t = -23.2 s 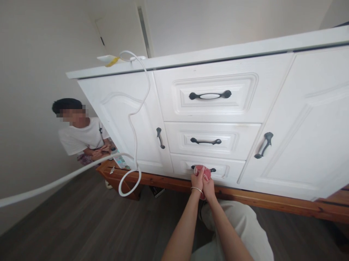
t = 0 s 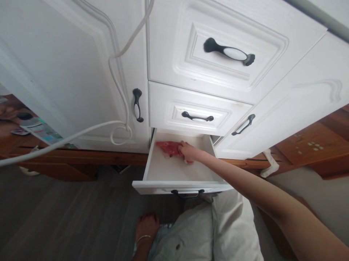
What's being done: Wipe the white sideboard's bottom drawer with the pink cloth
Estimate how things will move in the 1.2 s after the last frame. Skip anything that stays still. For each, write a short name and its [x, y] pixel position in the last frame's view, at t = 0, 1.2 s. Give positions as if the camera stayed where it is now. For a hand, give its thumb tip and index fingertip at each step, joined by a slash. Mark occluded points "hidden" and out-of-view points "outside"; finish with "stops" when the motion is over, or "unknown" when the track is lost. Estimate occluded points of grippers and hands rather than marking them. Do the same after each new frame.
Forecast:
pink cloth: [171, 149] [204, 174]
right hand: [185, 158]/[179, 153] [211, 173]/[208, 172]

